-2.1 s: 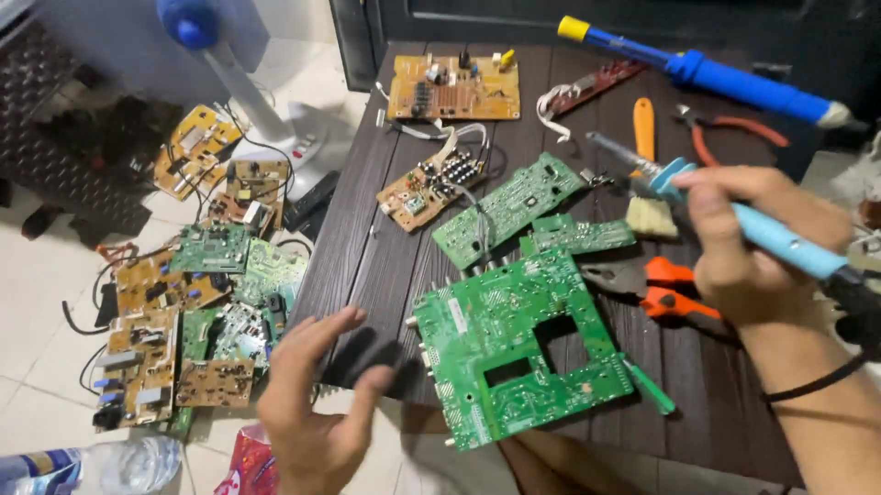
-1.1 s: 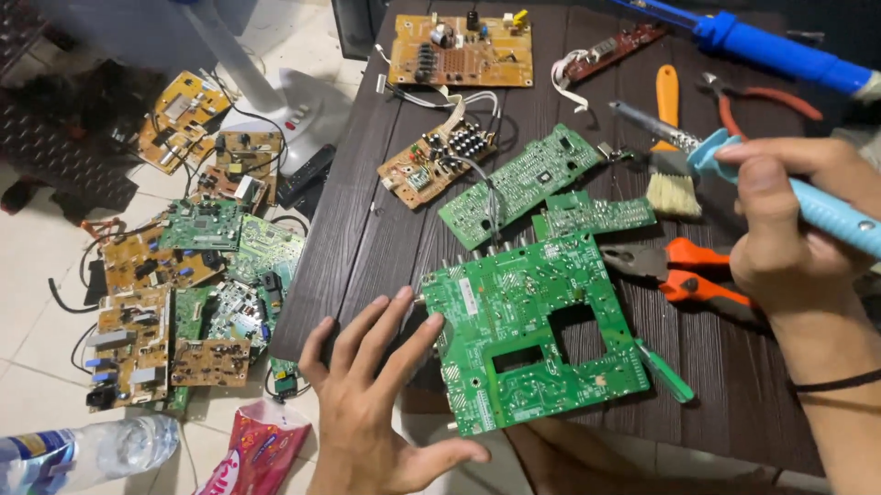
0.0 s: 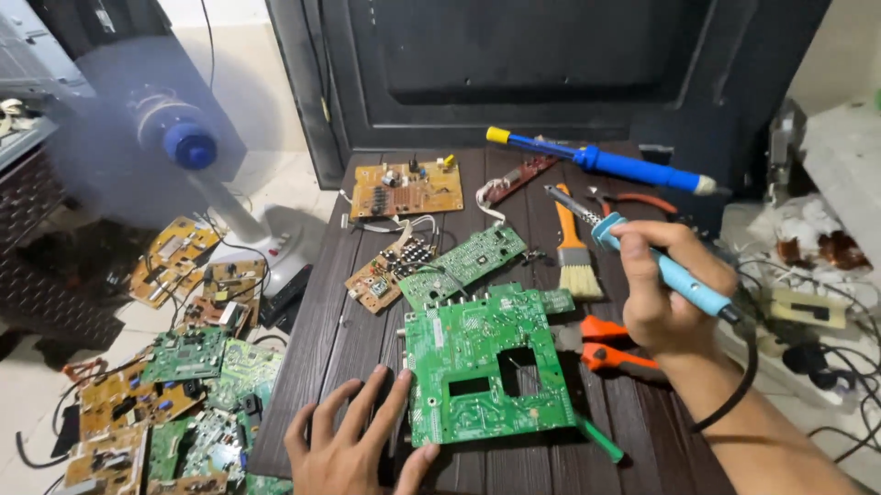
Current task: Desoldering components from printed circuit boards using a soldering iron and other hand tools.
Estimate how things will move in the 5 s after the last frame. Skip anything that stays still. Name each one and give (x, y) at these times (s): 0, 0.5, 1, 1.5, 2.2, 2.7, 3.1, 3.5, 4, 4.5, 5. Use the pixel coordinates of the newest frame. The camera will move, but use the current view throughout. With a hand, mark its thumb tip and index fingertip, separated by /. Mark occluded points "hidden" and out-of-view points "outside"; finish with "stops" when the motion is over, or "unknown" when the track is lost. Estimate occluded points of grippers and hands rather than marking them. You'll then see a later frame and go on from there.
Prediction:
light blue soldering iron: (640, 250) (637, 246) (639, 246) (646, 242) (647, 242) (638, 244) (644, 242) (644, 245) (643, 242) (643, 242) (742, 384)
left hand: (436, 437)/(404, 369) (475, 365)/(463, 313) (530, 262)/(536, 244) (522, 245)/(536, 234) (521, 254)/(519, 242) (520, 257)/(523, 251) (519, 259)/(520, 259) (518, 252)/(517, 248) (522, 265)/(520, 264) (522, 274)/(516, 266) (518, 279)/(492, 287)
right hand: (634, 234)/(617, 230) (627, 237)/(614, 230) (635, 232)/(622, 227) (650, 227)/(639, 224) (653, 226)/(643, 221) (643, 227)/(636, 226) (648, 226)/(641, 223) (648, 228)/(641, 224) (648, 227)/(641, 225) (650, 229)/(641, 228) (753, 379)/(718, 385)

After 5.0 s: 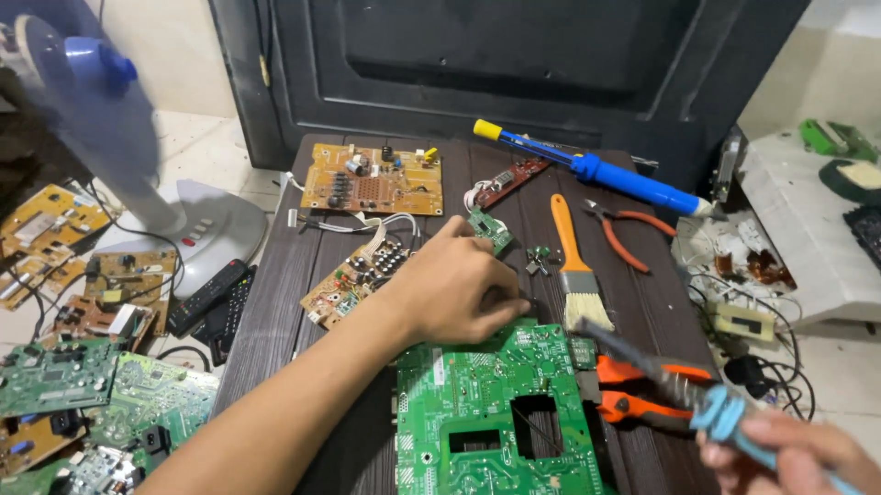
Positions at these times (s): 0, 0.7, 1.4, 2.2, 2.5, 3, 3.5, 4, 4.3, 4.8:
light blue soldering iron: (743, 429) (737, 426) (756, 374) (744, 372) (738, 389) (740, 387) stops
right hand: (757, 426)/(716, 427) (768, 451)/(724, 430) (797, 371)/(756, 363) (781, 376)/(744, 370) (775, 408)/(725, 392) (781, 400)/(733, 387) (787, 400)/(737, 387) (789, 397)/(740, 384) (782, 400)/(732, 385) (783, 393)/(737, 385)

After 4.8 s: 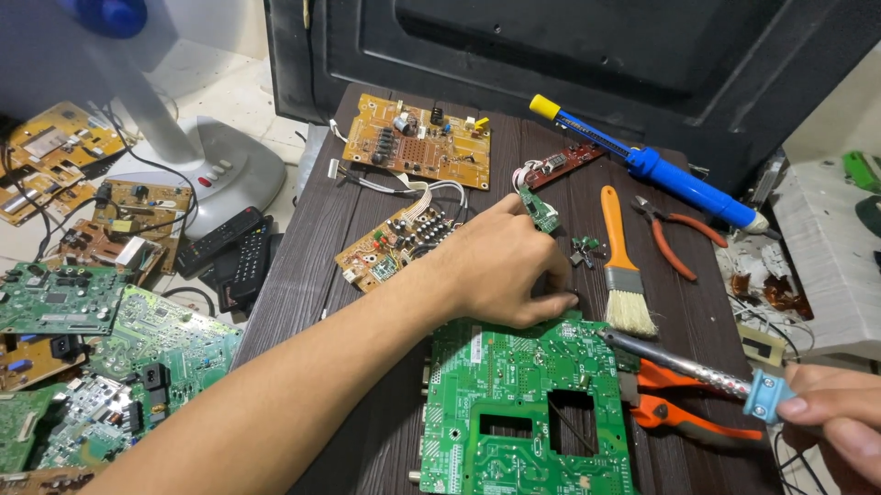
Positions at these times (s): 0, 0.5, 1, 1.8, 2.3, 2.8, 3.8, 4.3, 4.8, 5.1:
light blue soldering iron: (789, 406) (776, 401) (782, 397) (783, 384) (795, 381) (797, 380) (795, 382) stops
right hand: (835, 423)/(785, 408) (826, 423)/(772, 403) (833, 412)/(780, 399) (831, 390)/(776, 386) (844, 383)/(794, 382) (839, 377)/(795, 381) (836, 380)/(793, 384) stops

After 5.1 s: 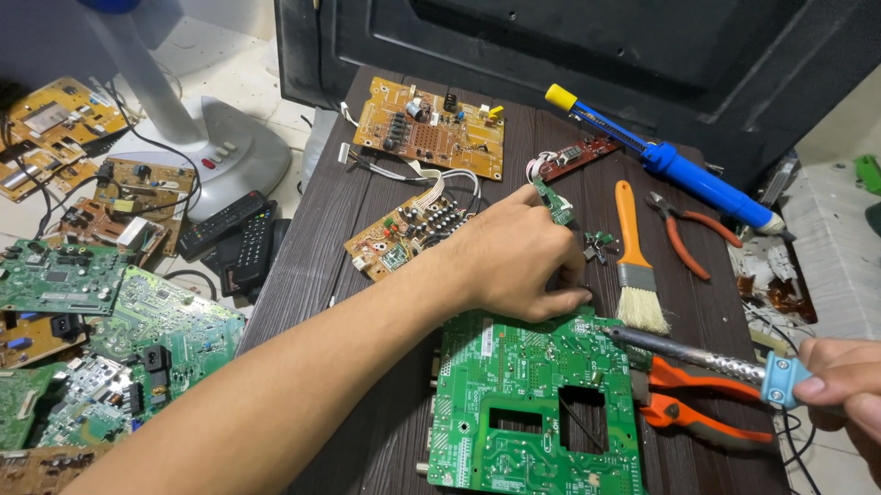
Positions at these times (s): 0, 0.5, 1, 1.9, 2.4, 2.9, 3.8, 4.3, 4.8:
light blue soldering iron: (804, 388) (813, 391) (803, 388) (795, 386) (792, 384) (795, 386) (797, 383) (793, 385) (782, 380)
right hand: (848, 389)/(804, 390) (855, 394)/(812, 390) (840, 389)/(801, 391) (831, 387)/(791, 389) (840, 388)/(788, 386) (840, 386)/(794, 390) (850, 387)/(797, 390) (839, 387)/(792, 389) (838, 387)/(783, 388)

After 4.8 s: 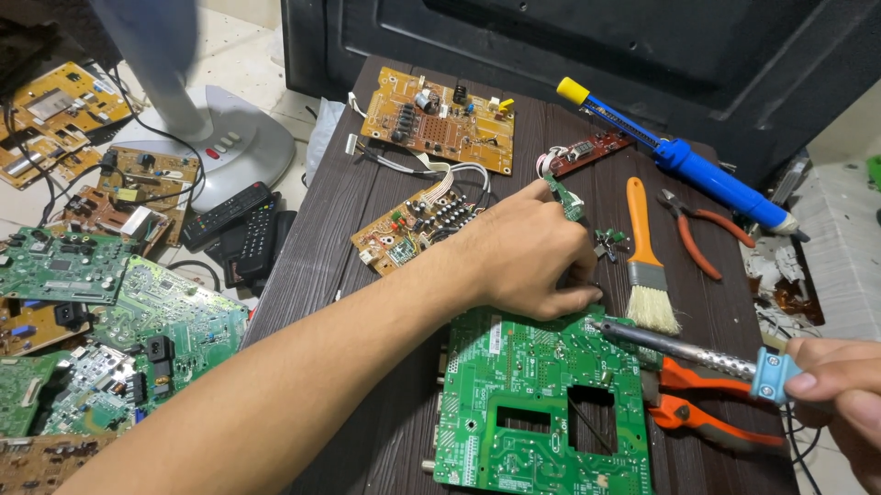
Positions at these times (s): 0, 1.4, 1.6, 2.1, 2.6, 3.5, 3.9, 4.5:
right hand: (853, 392)/(796, 391) (850, 386)/(814, 389) (853, 385)/(805, 387) (860, 389)/(804, 388) (861, 389)/(806, 390) stops

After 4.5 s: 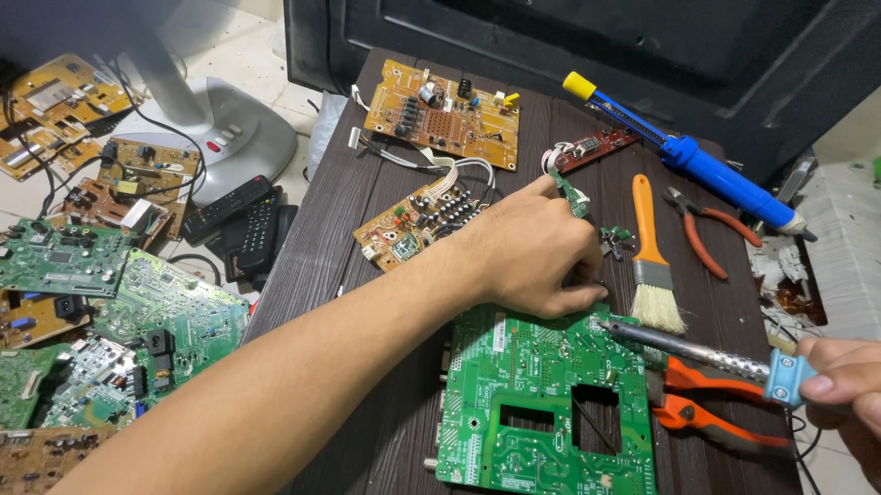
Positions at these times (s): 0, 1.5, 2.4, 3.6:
light blue soldering iron: (809, 385) (811, 385) (809, 373) (784, 491)
left hand: (601, 296)/(561, 283) (599, 297)/(562, 285) (601, 296)/(559, 286) (605, 293)/(589, 288)
right hand: (866, 385)/(817, 391) (840, 396)/(813, 387) (848, 377)/(816, 370) (777, 484)/(782, 467)

